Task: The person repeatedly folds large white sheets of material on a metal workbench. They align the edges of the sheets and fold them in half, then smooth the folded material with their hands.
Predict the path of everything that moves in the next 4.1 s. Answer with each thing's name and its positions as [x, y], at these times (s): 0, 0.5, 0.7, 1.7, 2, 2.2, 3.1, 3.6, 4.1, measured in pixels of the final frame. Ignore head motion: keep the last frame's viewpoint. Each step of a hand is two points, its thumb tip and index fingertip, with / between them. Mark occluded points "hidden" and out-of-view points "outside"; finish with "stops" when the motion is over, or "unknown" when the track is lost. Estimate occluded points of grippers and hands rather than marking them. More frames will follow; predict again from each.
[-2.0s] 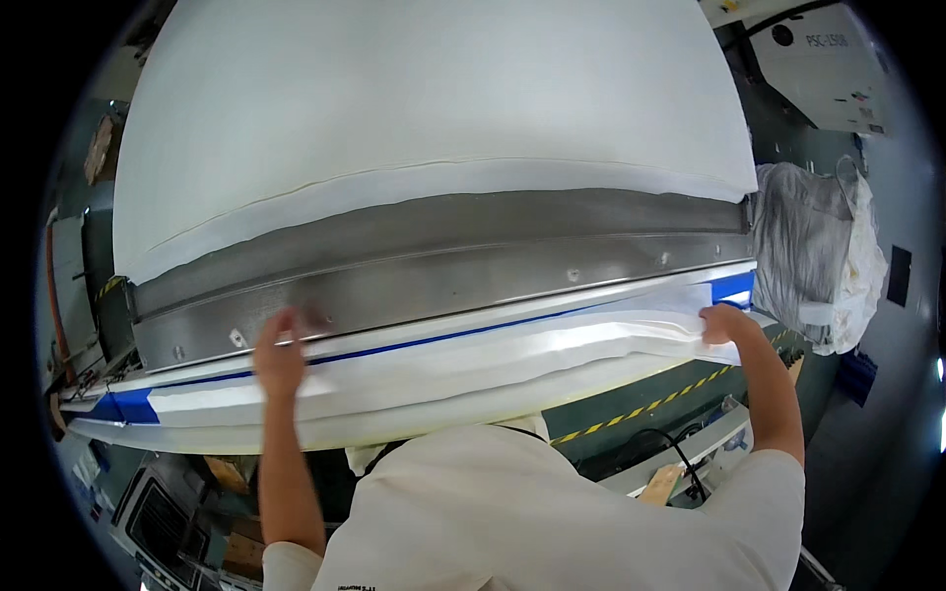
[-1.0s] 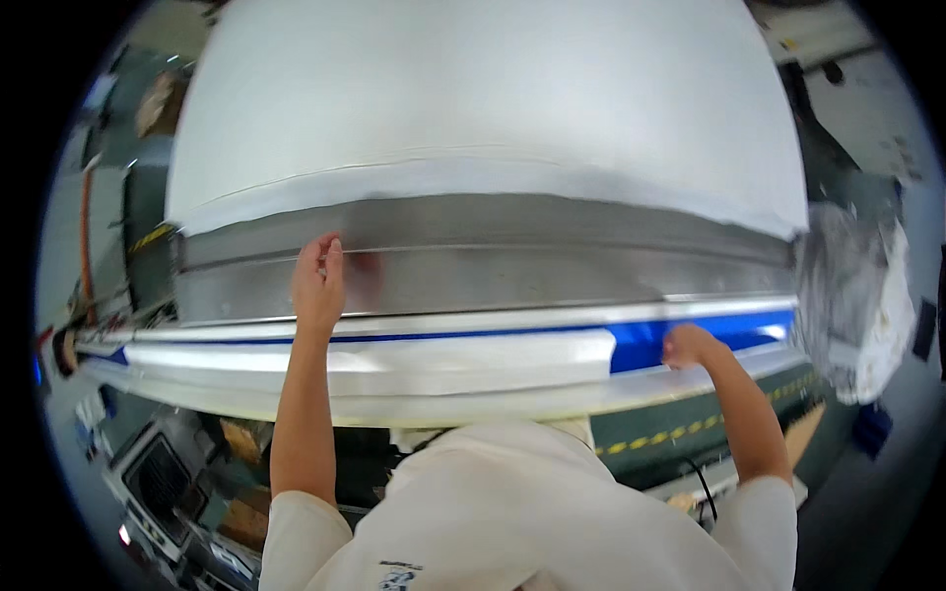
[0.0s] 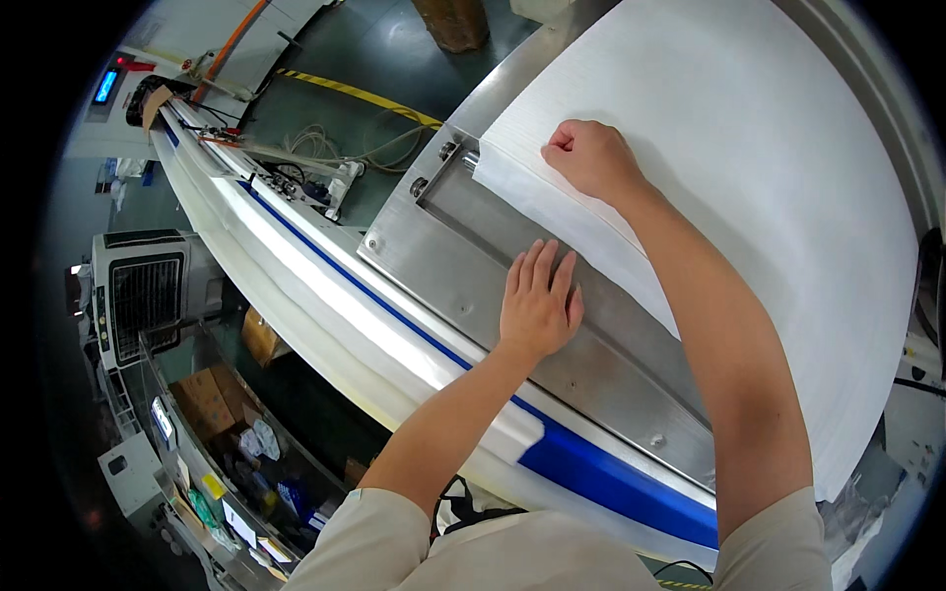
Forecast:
white pleated sheet bundle: [621, 251] [621, 250] [621, 248] [733, 395] [742, 415] [734, 413] [652, 509] [592, 487] [569, 463]
left hand: [574, 290]/[571, 254] [533, 196]/[543, 154] [515, 193]/[527, 164] [411, 137]/[415, 136] [412, 135]/[404, 136] [409, 144]/[402, 146] [321, 307]/[326, 304] [339, 315]/[334, 310] [441, 310]/[444, 291]
right hand: [551, 150]/[561, 150] [561, 146]/[567, 147] [558, 144]/[563, 146] [819, 465]/[808, 473] [813, 499]/[813, 497] [813, 506]/[815, 502] [778, 567]/[779, 559] [757, 568]/[755, 569] [748, 570]/[749, 569]

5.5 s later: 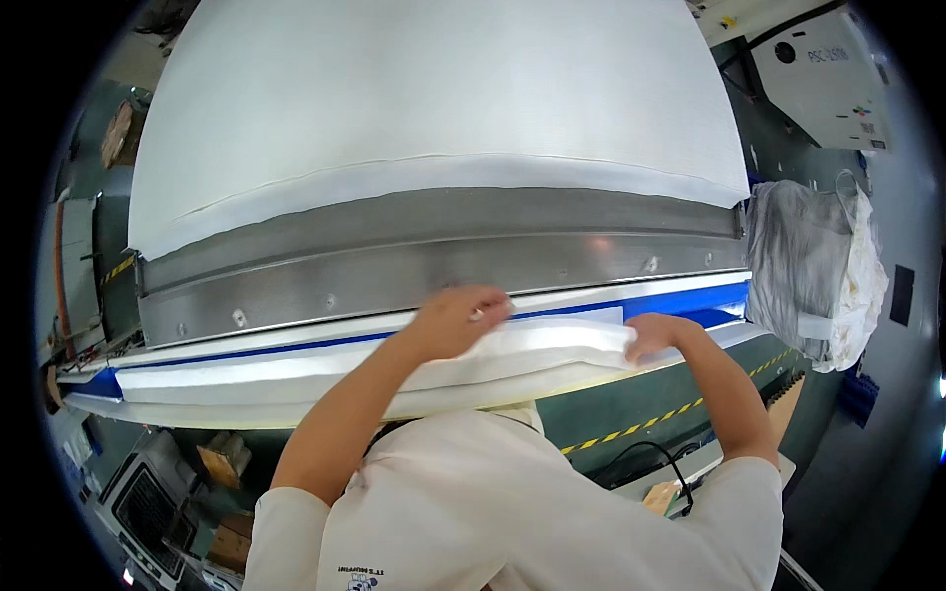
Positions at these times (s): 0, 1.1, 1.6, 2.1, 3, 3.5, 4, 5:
white pleated sheet bundle: [381, 369] [195, 391] [177, 399] [183, 407] [138, 406] [138, 406] [138, 406] hidden
white pleated sheet bundle: hidden hidden hidden hidden hidden [314, 185] [300, 189] [351, 206]
left hand: [500, 310]/[496, 306] [311, 395]/[312, 367] [328, 403]/[330, 387] [349, 409]/[350, 391] [240, 311]/[233, 297] [211, 268]/[197, 256] [204, 270]/[189, 256] [154, 275]/[153, 248]
right hand: [637, 355]/[632, 342] [342, 394]/[346, 378] [287, 313]/[286, 351] [286, 337]/[291, 380] [316, 315]/[323, 325] [168, 215]/[176, 208] [161, 206]/[169, 199] [279, 190]/[303, 188]

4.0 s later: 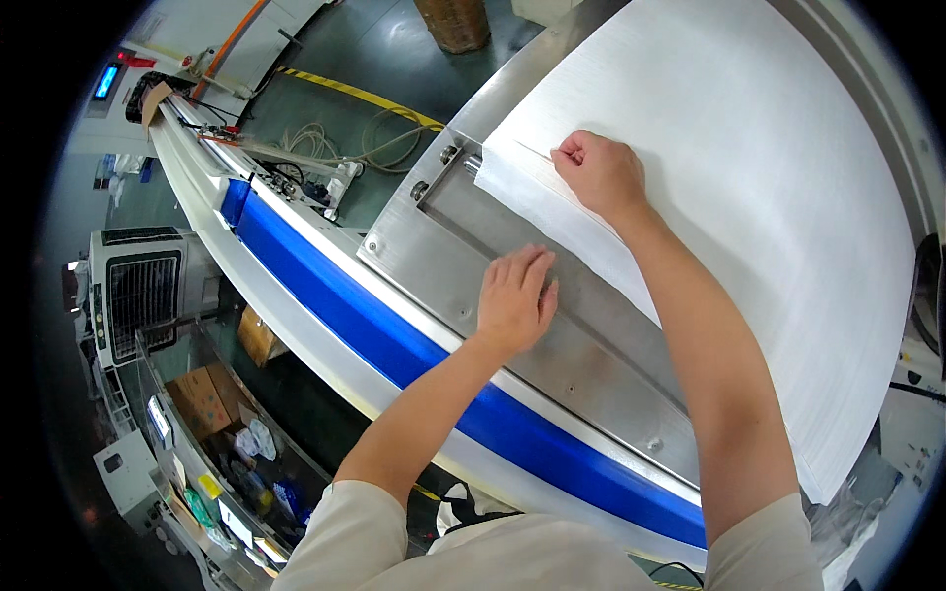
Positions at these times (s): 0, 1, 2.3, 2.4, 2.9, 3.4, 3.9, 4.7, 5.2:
white pleated sheet bundle: [613, 248] [676, 321] [754, 425] [759, 427] [650, 508] [585, 491] [551, 464] [394, 354] [394, 354]
left hand: [548, 282]/[548, 250] [465, 199]/[492, 170] [415, 141]/[432, 133] [408, 138]/[427, 129] [314, 300]/[325, 292] [331, 306]/[325, 300] [506, 341]/[512, 327] [509, 266]/[505, 240] [558, 273]/[561, 244]
right hand: [560, 154]/[571, 158] [703, 331]/[702, 336] [819, 519]/[822, 509] [820, 522]/[823, 511] [773, 567]/[773, 560] [749, 576]/[750, 578] [727, 568]/[727, 564] [707, 521]/[711, 523] [621, 236]/[623, 237]

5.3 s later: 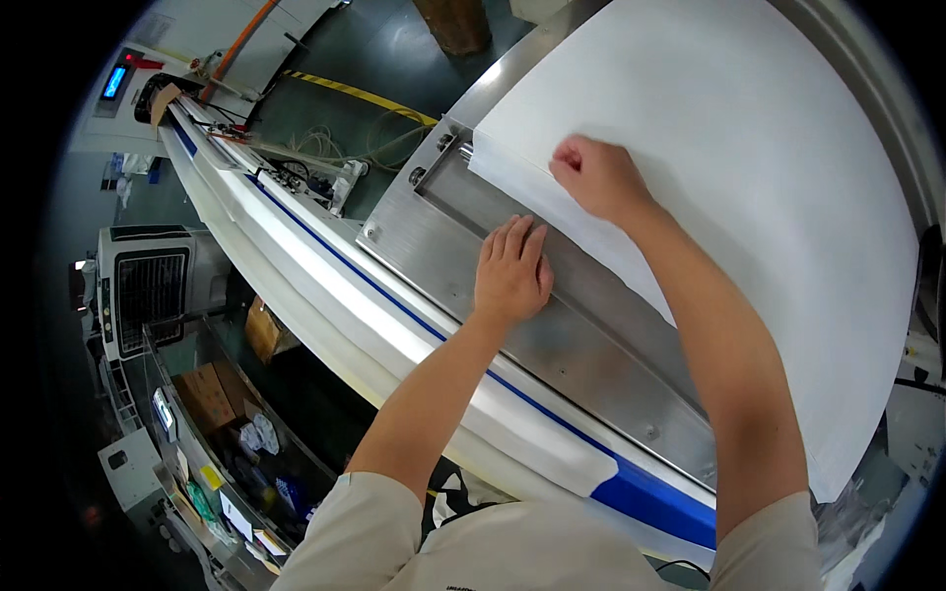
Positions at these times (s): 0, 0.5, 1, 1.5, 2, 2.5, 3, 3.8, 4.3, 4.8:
white pleated sheet bundle: [618, 248] [611, 244] [607, 241] [597, 255] [617, 300] [635, 342] [635, 375] [611, 257] [610, 263] [608, 268]
left hand: [541, 257]/[542, 228] [525, 227]/[524, 188] [502, 166]/[507, 138] [481, 182]/[492, 154] [451, 186]/[469, 167] [411, 141]/[421, 137] [397, 162]/[413, 142] [474, 183]/[488, 156] [484, 184]/[493, 165] [483, 191]/[493, 167]
right hand: [561, 166]/[567, 166] [550, 136]/[557, 139] [553, 134]/[559, 137] [545, 150]/[551, 149] [715, 333]/[711, 346] [820, 456]/[806, 470] [814, 494]/[819, 483] [745, 301]/[738, 290] [531, 167]/[537, 176] [536, 158]/[543, 163]

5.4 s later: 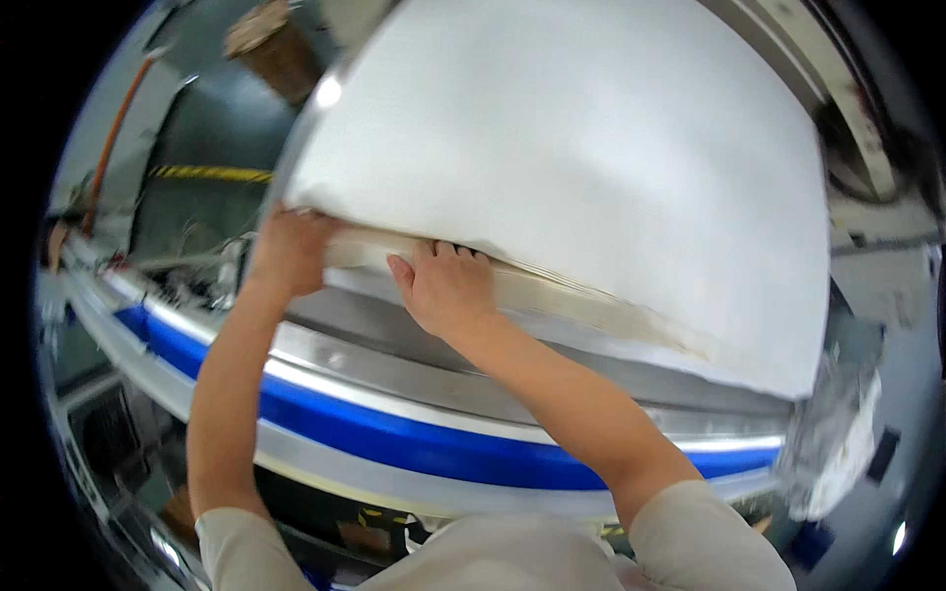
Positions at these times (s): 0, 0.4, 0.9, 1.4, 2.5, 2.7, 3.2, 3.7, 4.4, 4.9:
white pleated sheet bundle: [510, 295] [533, 312] [562, 348] [564, 353] [486, 465] [526, 471] [501, 452] stops
left hand: [313, 260]/[334, 227] [289, 244]/[298, 230] [249, 217]/[248, 215] [247, 236]/[257, 218] [219, 374]/[213, 371] [253, 356]/[242, 334] [311, 342]/[302, 322] [375, 284]/[368, 263] [389, 289]/[379, 264] [323, 223]/[315, 189]
right hand: [406, 261]/[430, 267] [733, 350]/[727, 366] [785, 391]/[786, 391] [807, 411]/[804, 399] [758, 484]/[758, 483] [746, 492]/[749, 486] [725, 488]/[729, 487] [639, 384]/[640, 380] [354, 179]/[363, 178] [358, 173]/[367, 171]

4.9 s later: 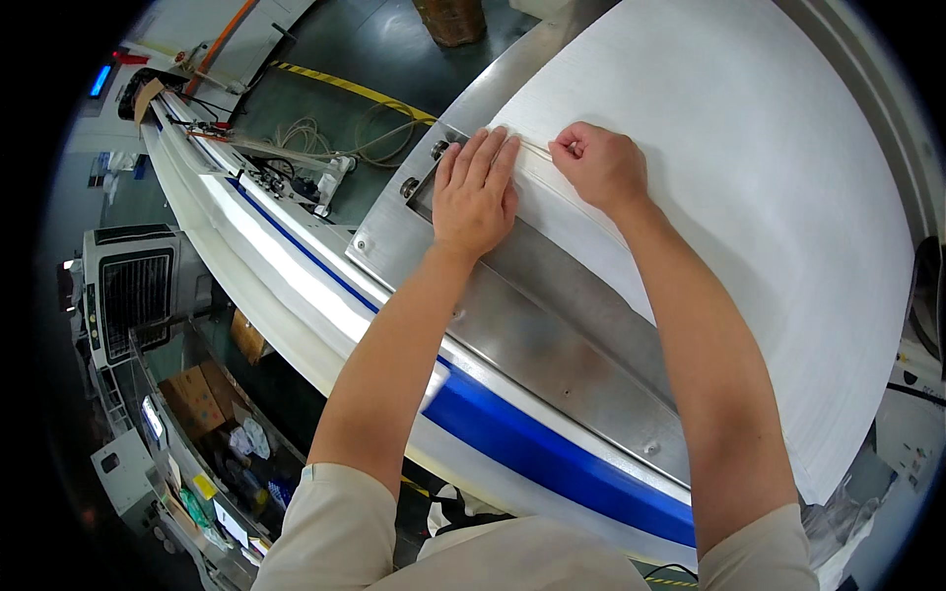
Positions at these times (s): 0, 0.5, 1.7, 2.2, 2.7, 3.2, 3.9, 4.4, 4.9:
white pleated sheet bundle: [613, 254] [609, 263] [647, 394] [657, 399] [570, 489] [537, 471] [608, 496] [577, 481] [493, 429]
left hand: [504, 178]/[513, 140] [488, 196]/[500, 173] [373, 140]/[387, 133] [355, 135]/[383, 128] [307, 326]/[317, 320] [300, 279]/[292, 272] [696, 540]/[707, 531] [698, 505]/[689, 495] [541, 277]/[539, 248]
right hand: [558, 144]/[566, 146] [556, 154]/[563, 155] [799, 505]/[801, 502] [817, 535]/[820, 525] [756, 568]/[755, 564] [741, 570]/[741, 570] [723, 575]/[722, 573] [705, 562]/[707, 550] [720, 502]/[720, 503]

